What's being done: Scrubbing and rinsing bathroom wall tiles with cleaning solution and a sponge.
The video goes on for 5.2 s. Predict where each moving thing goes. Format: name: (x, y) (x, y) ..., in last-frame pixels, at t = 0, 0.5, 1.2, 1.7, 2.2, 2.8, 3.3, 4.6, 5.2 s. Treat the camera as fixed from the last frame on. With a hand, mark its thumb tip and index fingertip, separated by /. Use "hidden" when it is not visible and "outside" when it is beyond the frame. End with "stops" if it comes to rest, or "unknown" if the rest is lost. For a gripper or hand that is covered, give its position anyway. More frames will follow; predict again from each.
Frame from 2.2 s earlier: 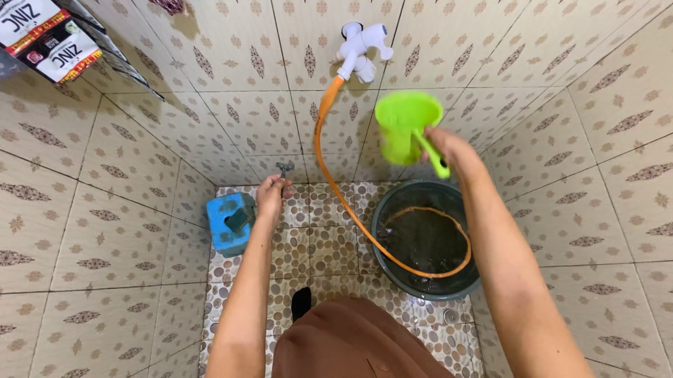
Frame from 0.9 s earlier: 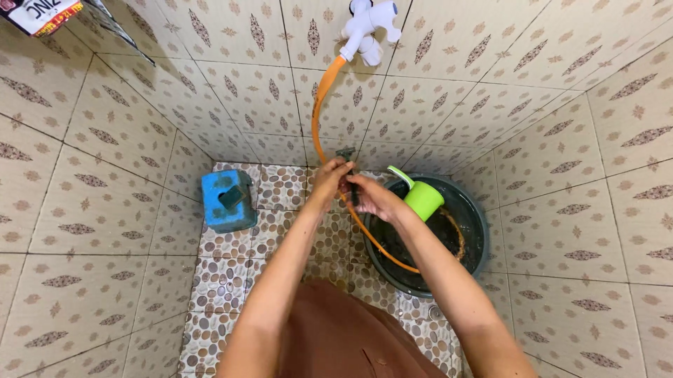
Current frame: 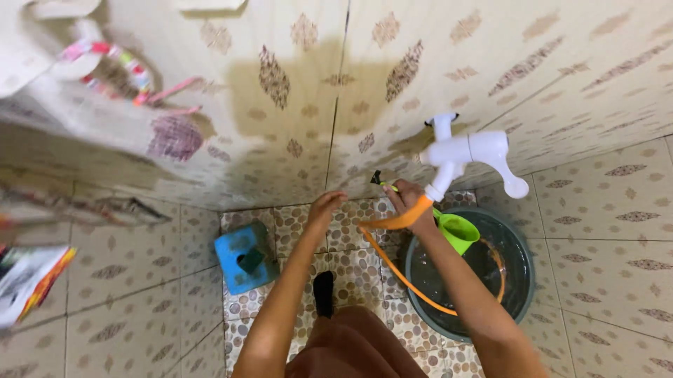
green and black razor: (389, 186) (372, 176) (383, 176) (386, 175) (378, 183) (376, 172) (379, 172) (375, 175) (369, 171)
left hand: (342, 197)/(345, 192) (359, 181)/(365, 184) (365, 171)/(370, 174) (377, 170)/(383, 177) (360, 176)/(367, 180) (368, 177)/(373, 182) (378, 177)/(383, 181) (364, 180)/(369, 182) (360, 179)/(368, 183)
right hand: (385, 188)/(398, 194) (368, 179)/(380, 175) (376, 181)/(388, 190) (384, 183)/(383, 177) (416, 182)/(408, 177) (400, 165)/(397, 180) (380, 179)/(397, 191) (368, 179)/(393, 195) (383, 175)/(389, 178)

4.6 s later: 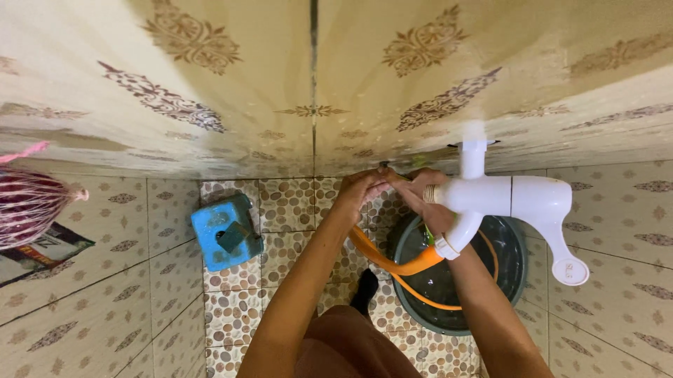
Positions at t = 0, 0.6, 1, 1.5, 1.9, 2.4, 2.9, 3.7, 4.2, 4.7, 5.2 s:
green and black razor: (391, 170) (385, 168) (395, 167) (396, 172) (395, 172) (406, 178) (387, 171) (405, 168) (415, 175) (409, 173) (380, 169)
left hand: (377, 172)/(382, 173) (373, 171)/(381, 174) (383, 169)/(392, 169) (378, 167)/(387, 171) (374, 166)/(382, 167) (398, 167)/(402, 173) (374, 173)/(383, 175) (397, 164)/(401, 168) (355, 180)/(364, 179) (315, 187)/(326, 179) (296, 189)/(305, 182)
right hand: (383, 176)/(412, 196) (402, 176)/(409, 177) (404, 174)/(408, 171) (403, 183)/(393, 173) (406, 188)/(412, 179) (400, 184)/(414, 188) (395, 187)/(400, 177) (413, 185)/(413, 190) (423, 175)/(416, 189) (421, 169)/(402, 179) (389, 169)/(370, 180)

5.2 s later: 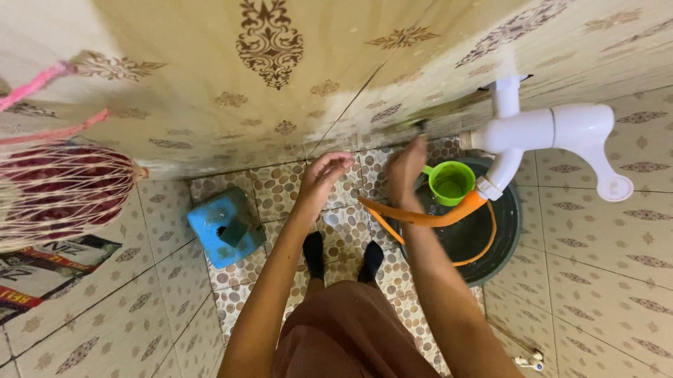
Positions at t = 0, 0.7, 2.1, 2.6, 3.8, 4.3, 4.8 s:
green and black razor: (420, 136) (419, 137) (462, 119) (481, 116) (449, 113) (462, 119) (453, 118)
left hand: (346, 163)/(351, 155) (339, 160)/(345, 153) (367, 165)/(373, 156) (376, 169)/(384, 158) (373, 164)/(378, 153) stops
right hand: (429, 136)/(409, 149) (423, 138)/(405, 148) (469, 122)/(448, 131) (465, 118)/(474, 112) (444, 118)/(436, 134) (470, 111)/(446, 135) (459, 117)/(439, 127)

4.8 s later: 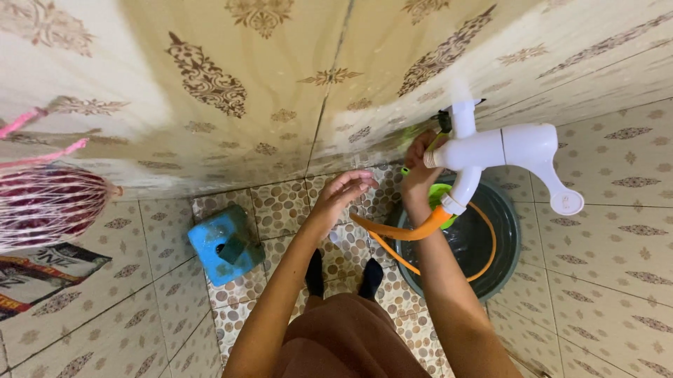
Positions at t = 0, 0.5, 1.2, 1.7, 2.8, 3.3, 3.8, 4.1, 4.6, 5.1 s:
green plastic water dipper: (441, 205) (441, 205) (441, 205) (441, 205) (441, 205) (441, 205) (441, 205) (441, 205) (445, 227) (462, 232)
green and black razor: (439, 138) (439, 135) (398, 149) (396, 164) (427, 238) (354, 304) (366, 310) (376, 284) (386, 270) (382, 275)
left hand: (364, 185)/(371, 175) (357, 183)/(363, 171) (348, 188)/(356, 177) (342, 188)/(348, 179) (410, 257)/(407, 236) (350, 305)/(355, 300) (364, 307)/(370, 308) (376, 283)/(380, 282) (385, 270)/(388, 268) (382, 272)/(386, 274)
right hand: (444, 136)/(425, 147) (441, 139)/(419, 156) (402, 147)/(388, 170) (396, 160)/(386, 185) (442, 227)/(427, 256) (370, 300)/(353, 306) (424, 281)/(428, 280) (437, 256)/(444, 240) (440, 238)/(446, 238) (459, 247)/(477, 241)

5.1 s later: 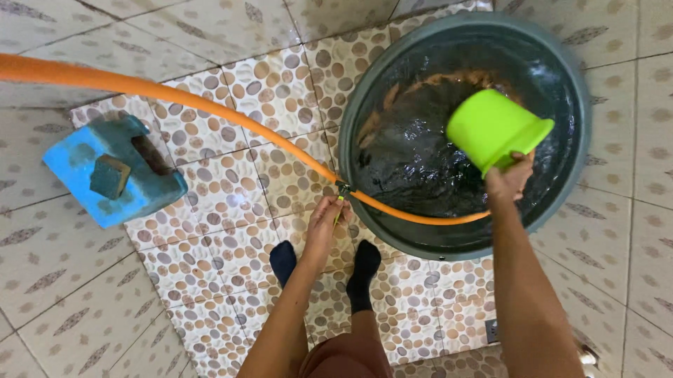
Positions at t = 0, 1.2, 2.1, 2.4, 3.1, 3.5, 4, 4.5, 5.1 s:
green plastic water dipper: (496, 131) (403, 201) (366, 8) (425, 139) (417, 37) (450, 160) (518, 239) stops
green and black razor: (339, 205) (328, 189) (234, 183) (207, 178) (179, 200) (136, 234) outside outside hidden
left hand: (338, 199)/(347, 203) (334, 190)/(333, 184) (236, 191)/(240, 176) (204, 188)/(203, 168) (175, 207)/(178, 194) (111, 230)/(127, 218) outside outside unknown
right hand: (489, 158)/(526, 147) (419, 256)/(418, 254) (393, 143)/(377, 167) (439, 172)/(427, 187) (444, 139)/(434, 153) (457, 133)/(439, 162) (28, 300)/(35, 249) outside unknown

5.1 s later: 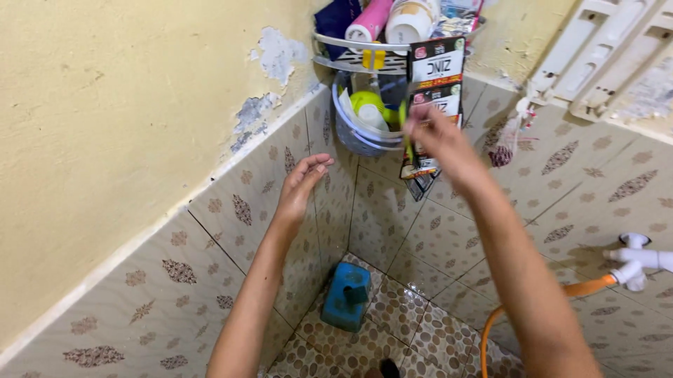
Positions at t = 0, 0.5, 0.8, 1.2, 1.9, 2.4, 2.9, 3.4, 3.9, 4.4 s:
green and black razor: (405, 126) (378, 48) (365, 10) (356, 50) hidden hidden hidden hidden hidden hidden
left hand: (320, 166)/(327, 156) (311, 167)/(317, 158) (312, 171)/(318, 163) (314, 164)/(323, 159) (332, 293)/(338, 292) (381, 359)/(386, 361) outside outside outside outside

